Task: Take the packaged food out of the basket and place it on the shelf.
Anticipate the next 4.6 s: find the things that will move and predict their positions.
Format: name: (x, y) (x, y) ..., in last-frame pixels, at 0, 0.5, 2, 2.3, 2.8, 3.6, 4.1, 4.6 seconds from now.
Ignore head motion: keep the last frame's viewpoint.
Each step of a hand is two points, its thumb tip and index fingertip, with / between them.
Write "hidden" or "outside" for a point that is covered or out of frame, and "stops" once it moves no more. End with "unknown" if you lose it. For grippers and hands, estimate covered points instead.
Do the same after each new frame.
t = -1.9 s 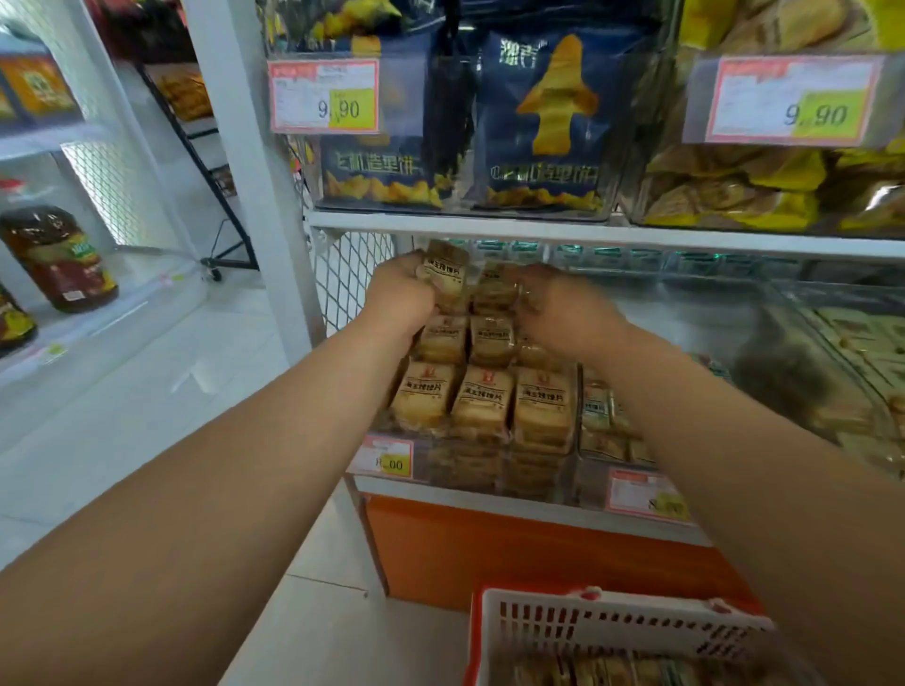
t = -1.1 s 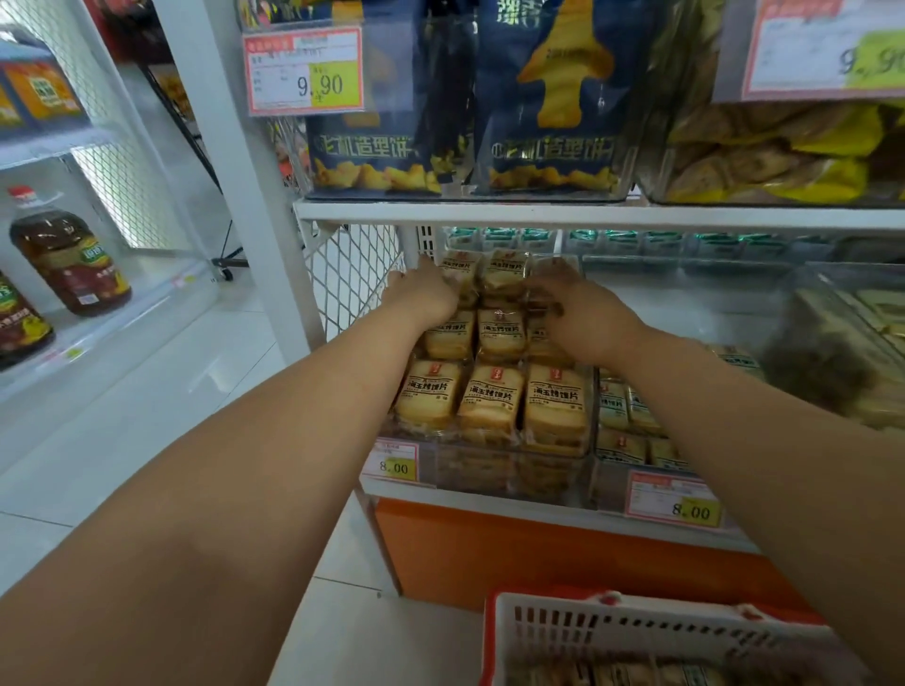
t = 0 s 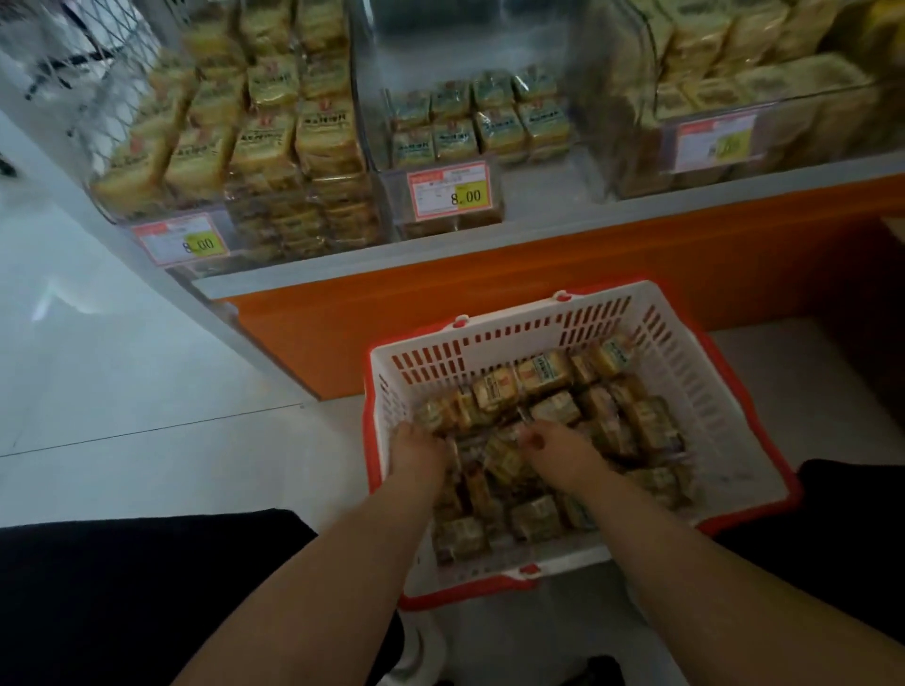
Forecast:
wrapped cracker pack with black lettering: hidden (473, 383) (144, 34) (118, 8) (154, 49) stops
left hand: (437, 459)/(432, 445) (448, 369)/(469, 380) (123, 125)/(130, 112) (128, 132)/(131, 116) (134, 133)/(135, 119) (153, 137)/(154, 124) (337, 222)/(352, 226) (499, 467)/(498, 461)
right hand: (522, 435)/(518, 442) (523, 358)/(503, 377) (169, 85)/(174, 40) (124, 46)/outside (152, 63)/(146, 18) (177, 65)/outside (435, 245)/(427, 249) (549, 449)/(550, 461)

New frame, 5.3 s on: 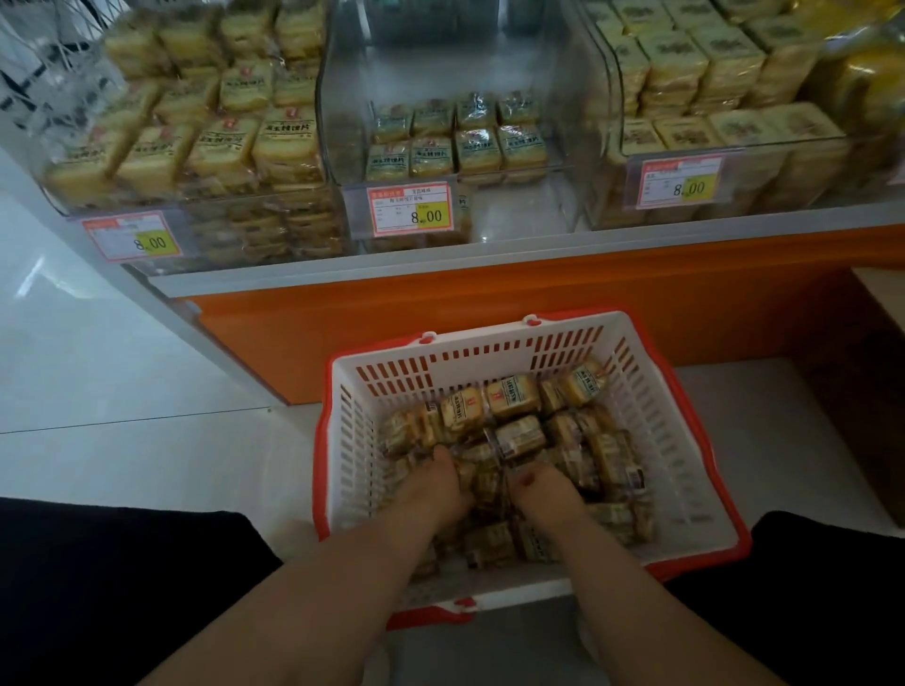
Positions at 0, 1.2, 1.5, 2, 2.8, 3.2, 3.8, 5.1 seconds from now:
wrapped cracker pack with black lettering: hidden (265, 107) outside (292, 54) stops
wrapped cracker pack with black lettering: hidden hidden hidden hidden hidden hidden (441, 463) (203, 43)
left hand: (471, 495)/(443, 454) (269, 136)/(258, 95) outside (253, 130)/(246, 93) (432, 374)/(440, 346) (458, 509)/(448, 489) (425, 474)/(426, 453) (135, 55)/(148, 45)
right hand: (517, 483)/(509, 495) (241, 188)/(279, 64) (229, 44)/outside (287, 81)/(301, 38) (479, 375)/(478, 373) (495, 476)/(495, 485) (510, 462)/(492, 461) (224, 107)/(221, 24)

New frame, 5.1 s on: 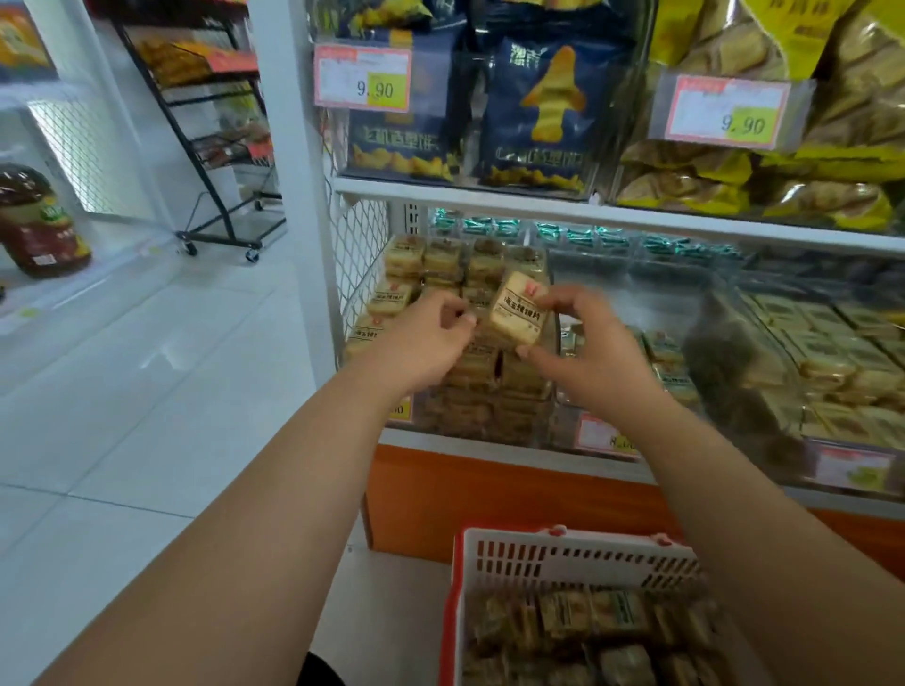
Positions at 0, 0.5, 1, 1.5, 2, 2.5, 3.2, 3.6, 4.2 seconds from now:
wrapped cracker pack with black lettering: (519, 308) (484, 286) stops
wrapped cracker pack with black lettering: hidden hidden hidden hidden hidden outside (573, 563) (565, 511) (537, 411)
left hand: (478, 310)/(470, 295) (472, 338)/(457, 303) (486, 333)/(463, 292) (563, 387)/(568, 363) outside (530, 682)/(525, 667) (587, 597)/(565, 559) (567, 518)/(571, 471) (536, 415)/(547, 379)
right hand: (519, 349)/(536, 301) (487, 313)/(494, 282) (501, 306)/(514, 272) (638, 505)/(638, 493) outside outside (622, 601)/(611, 564) (586, 590)/(621, 541) (540, 480)/(567, 438)

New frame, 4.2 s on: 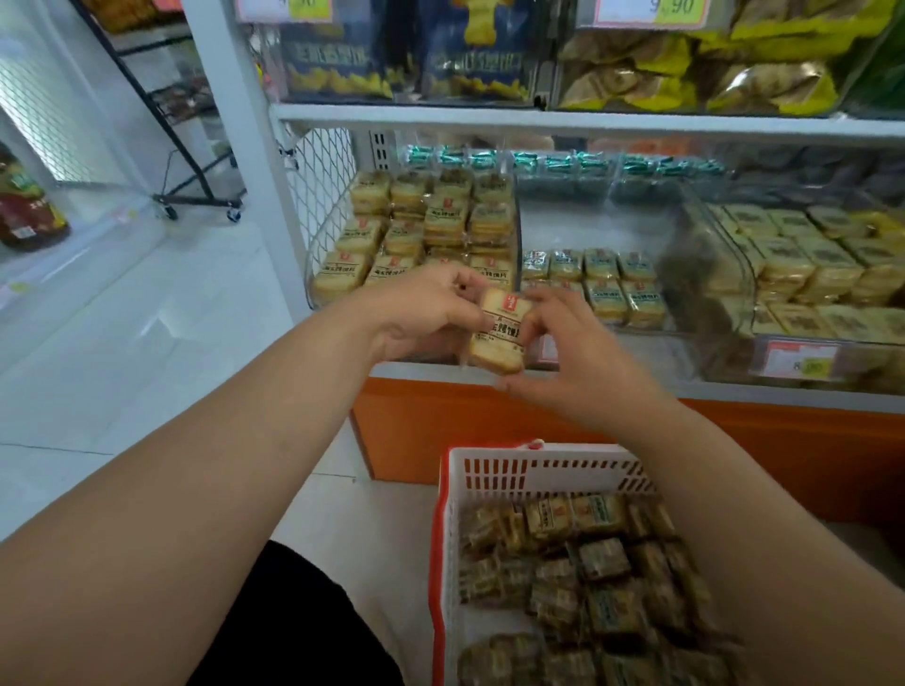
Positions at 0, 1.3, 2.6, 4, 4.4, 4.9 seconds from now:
wrapped cracker pack with black lettering: (499, 330) (406, 216) (400, 220) stops
wrapped cracker pack with black lettering: hidden hidden hidden (533, 480) (499, 351) (371, 202)
left hand: (492, 329)/(501, 295) (396, 251)/(388, 213) (499, 608)/(505, 569) (521, 470)/(527, 458) (493, 364)/(485, 355) (340, 217)/(340, 217)
right hand: (495, 384)/(518, 346) (392, 239)/(394, 204) (579, 606)/(579, 615) (561, 468)/(579, 436) (470, 391)/(505, 323) (379, 226)/(392, 182)

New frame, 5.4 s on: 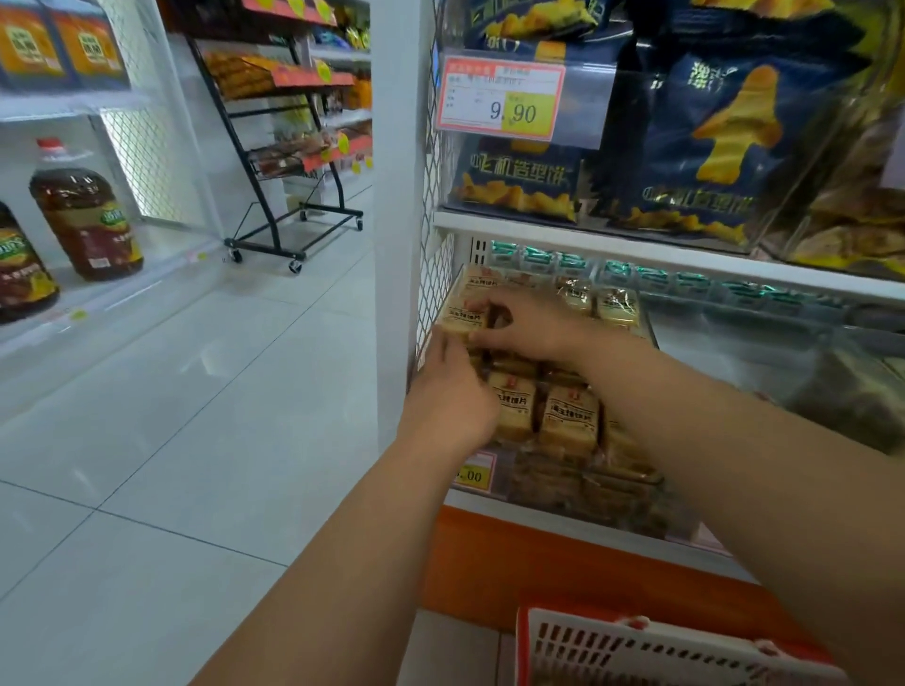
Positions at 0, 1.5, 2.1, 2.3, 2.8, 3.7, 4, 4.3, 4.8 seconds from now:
wrapped cracker pack with black lettering: hidden hidden outside outside outside (675, 425) (637, 403) (645, 401) (646, 400)
left hand: (473, 378)/(464, 323) outside outside outside outside (628, 405)/(628, 352) (598, 445)/(613, 404) (606, 454)/(616, 410) (787, 628)/(797, 589)
right hand: (465, 335)/(467, 301) outside outside outside outside (660, 475)/(675, 406) (631, 435)/(637, 384) (655, 457)/(665, 382) outside

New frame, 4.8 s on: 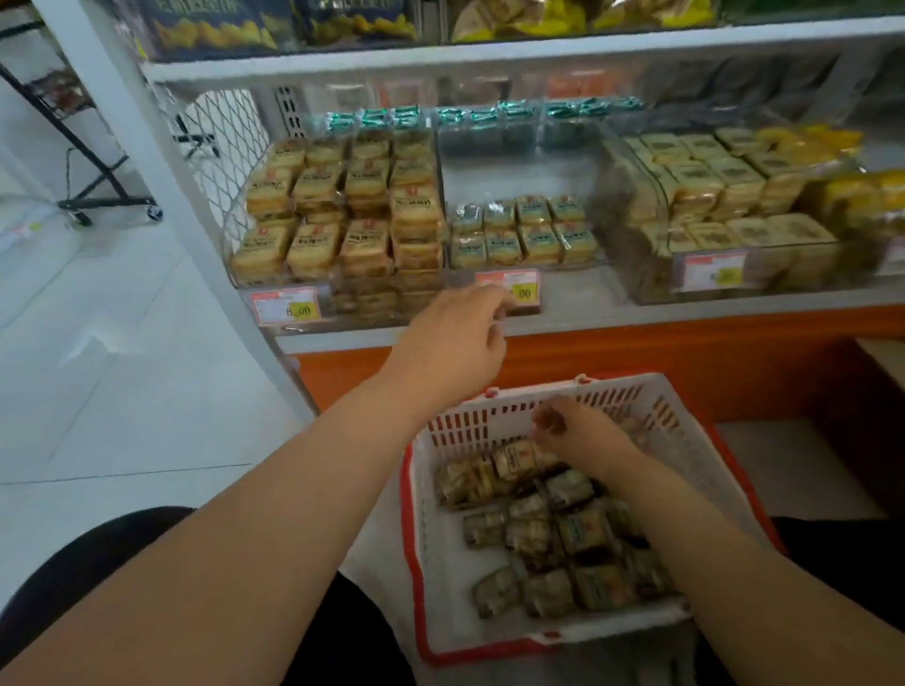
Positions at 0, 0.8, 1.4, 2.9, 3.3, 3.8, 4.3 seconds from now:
wrapped cracker pack with green lettering: hidden (540, 529) (519, 505) (579, 210) (570, 243) (562, 279) (563, 279)
left hand: (500, 320)/(514, 298) (572, 548)/(541, 509) (500, 491)/(524, 502) (504, 277)/(505, 237) (531, 248)/(529, 240) (564, 275)/(528, 261) (568, 291)/(562, 258)
right hand: (529, 430)/(531, 424) (596, 500)/(596, 494) (597, 484)/(592, 474) (576, 230)/(594, 189) (584, 259)/(556, 230) (567, 273)/(542, 266) (570, 276)/(540, 256)

